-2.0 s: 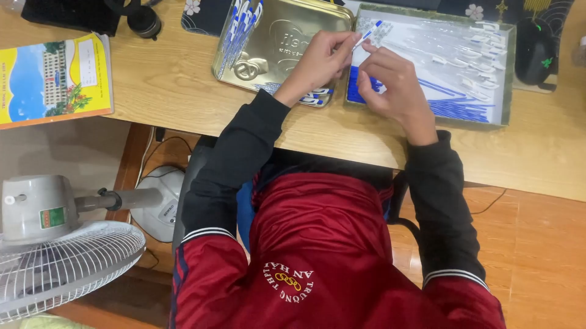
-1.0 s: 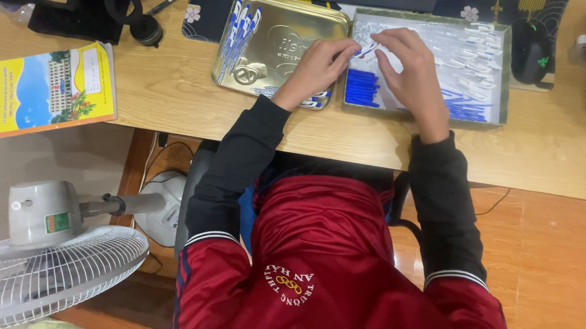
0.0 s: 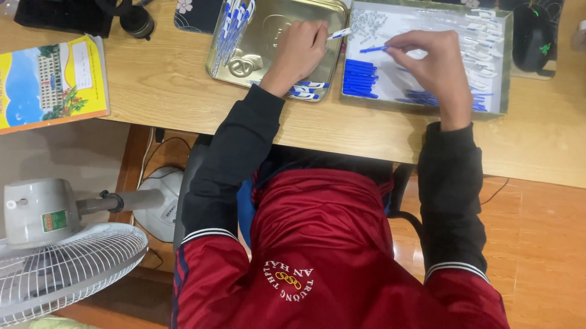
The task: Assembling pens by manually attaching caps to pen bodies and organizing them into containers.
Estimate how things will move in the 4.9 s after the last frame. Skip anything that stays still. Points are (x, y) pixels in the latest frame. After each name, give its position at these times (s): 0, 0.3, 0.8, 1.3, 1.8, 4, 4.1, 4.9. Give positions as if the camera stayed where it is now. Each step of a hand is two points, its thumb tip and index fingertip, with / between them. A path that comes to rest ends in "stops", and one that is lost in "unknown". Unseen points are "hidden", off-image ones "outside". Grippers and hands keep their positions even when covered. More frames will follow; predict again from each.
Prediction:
clear pen with white clip: (334, 36) (335, 37) (353, 49) (356, 37) (354, 27) hidden hidden hidden
blue pen plunger: (373, 49) (360, 76) hidden hidden hidden hidden hidden hidden
thin blue ink refill: hidden hidden hidden (373, 43) (395, 36) hidden hidden hidden
left hand: (324, 24)/(314, 49) (325, 25)/(315, 50) (347, 41)/(342, 45) (341, 34)/(348, 35) (328, 23)/(346, 15) (281, 17)/(288, 10) (258, 23)/outside (307, 3)/(307, 21)
right hand: (385, 51)/(386, 44) (367, 77)/(365, 74) (368, 59)/(367, 32) (386, 54)/(385, 46) (419, 47)/(415, 42) (491, 31)/(486, 26) (493, 30)/(488, 27) (466, 23)/(456, 33)

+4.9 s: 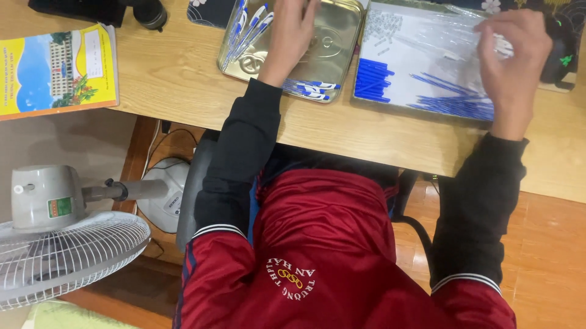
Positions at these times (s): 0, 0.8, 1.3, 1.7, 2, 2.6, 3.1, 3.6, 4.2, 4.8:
clear pen with white clip: hidden (378, 34) (382, 33) (381, 32) (386, 33) (387, 31) (376, 45) (364, 43) (362, 40) (376, 54)
blue pen plunger: hidden hidden hidden hidden hidden (406, 24) (400, 34) (395, 43) (374, 89) hidden
left hand: (324, 0)/(323, 19) (370, 35)/(384, 21) (373, 41)/(387, 20) (372, 41)/(385, 18) (369, 49)/(388, 22) (377, 38)/(392, 27) (371, 47)/(383, 41) (359, 40)/(359, 52) (358, 36)/(361, 48) (362, 52)/(381, 47)
right hand: (487, 27)/(475, 37) (359, 74)/(372, 90) (362, 76)/(377, 94) (359, 75)/(376, 96) (365, 70)/(378, 94) (400, 28)/(404, 17) (393, 39)/(390, 41) (405, 43)/(406, 37) (379, 95)/(377, 85) (384, 63)/(380, 49)

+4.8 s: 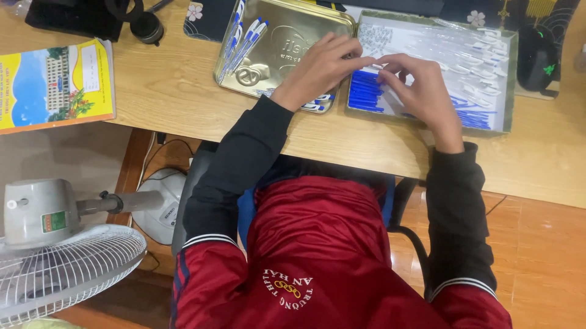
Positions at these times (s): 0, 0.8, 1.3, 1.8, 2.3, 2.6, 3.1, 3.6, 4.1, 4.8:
clear pen with white clip: (371, 65) (364, 55) (357, 26) (402, 52) (392, 68) (468, 44) hidden hidden hidden hidden
clear pen with white clip: (250, 44) (250, 44) (250, 44) (250, 44) (250, 44) (250, 44) (274, 38) (303, 32) (335, 25) (368, 42)
thin blue ink refill: hidden (387, 67) (435, 92) (436, 91) (436, 91) (436, 91) (436, 91) (436, 91) hidden hidden
left hand: (357, 63)/(375, 58) (359, 49)/(366, 52) (338, 33)/(355, 30) (368, 62)/(391, 49) (379, 79)/(391, 55) (320, 38)/(330, 20) (279, 47)/(285, 27) (281, 58)/(291, 34) (332, 33)/(339, 14) (359, 54)/(372, 32)
right hand: (378, 74)/(375, 60) (400, 80)/(399, 76) (449, 103)/(446, 99) (426, 80)/(427, 60) (408, 69)/(409, 62) (476, 45)/(475, 41) (480, 50)/(481, 49) (480, 49)/(480, 49) (459, 36)/(450, 37) (365, 68)/(368, 86)

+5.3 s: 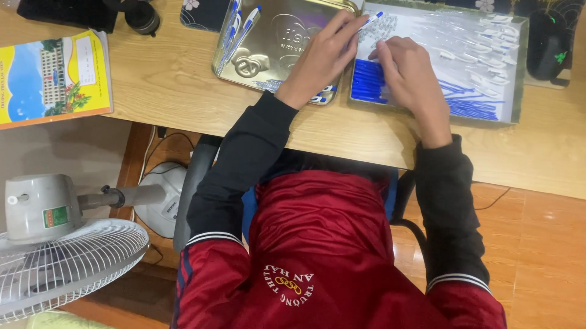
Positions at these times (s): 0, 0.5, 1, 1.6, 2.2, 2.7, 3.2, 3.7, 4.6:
right hand: (380, 42)/(372, 62) (376, 42)/(373, 45) (422, 54)/(418, 43) (431, 49)/(428, 42) (446, 16)/(448, 15) (499, 30)/(501, 39) (457, 41)/(463, 30) (431, 48)/(432, 45) (390, 10)/outside

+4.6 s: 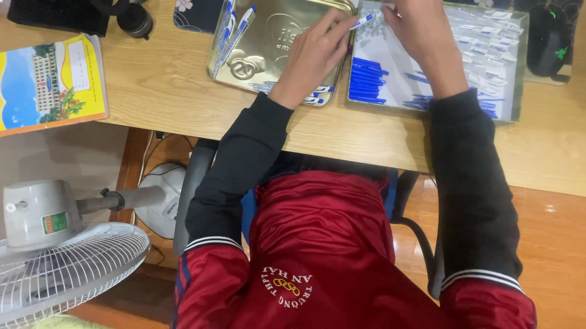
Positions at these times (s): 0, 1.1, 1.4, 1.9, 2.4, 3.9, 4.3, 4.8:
clear pen with white clip: (357, 25) (355, 19) (356, 21) (358, 22) (357, 23) (363, 17) (362, 27) (366, 39)
blue pen plunger: hidden hidden hidden hidden hidden hidden (384, 29) (393, 39)
left hand: (345, 34)/(357, 19) (348, 35)/(361, 9) (349, 36)/(361, 10) (348, 38)/(363, 11) (339, 47)/(360, 15) (351, 37)/(363, 12) (346, 37)/(364, 22) (352, 43)/(365, 34)
right hand: (387, 8)/outside (345, 55)/(350, 67) (345, 54)/(349, 66) (344, 55)/(347, 65) (341, 55)/(348, 68) (350, 47)/(353, 60) (376, 33)/(375, 24) (394, 42)/(397, 39)

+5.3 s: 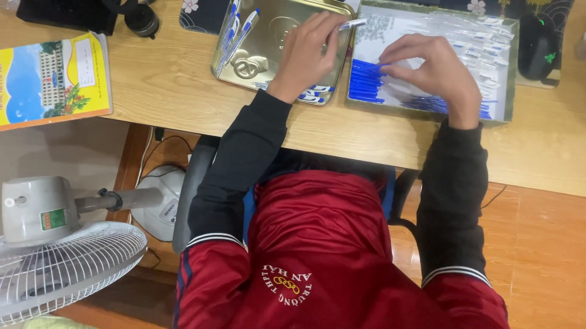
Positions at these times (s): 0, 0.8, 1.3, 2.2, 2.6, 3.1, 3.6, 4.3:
clear pen with white clip: (346, 26) (353, 30) (368, 49) (366, 26) (364, 21) (356, 12) (369, 19) (365, 22)
thin blue ink refill: hidden hidden hidden (400, 34) (404, 32) (405, 27) (439, 81) hidden
left hand: (332, 31)/(347, 22) (343, 33)/(354, 25) (352, 54)/(372, 43) (339, 29)/(363, 22) (336, 26)/(360, 17) (329, 23)/(354, 12) (338, 27)/(364, 14) (331, 34)/(361, 16)
right hand: (379, 72)/(378, 67) (369, 74)/(369, 69) (377, 60)/(376, 48) (423, 40)/(423, 41) (429, 38)/(429, 39) (429, 39)/(429, 39) (458, 97)/(456, 92) (437, 87)/(438, 85)

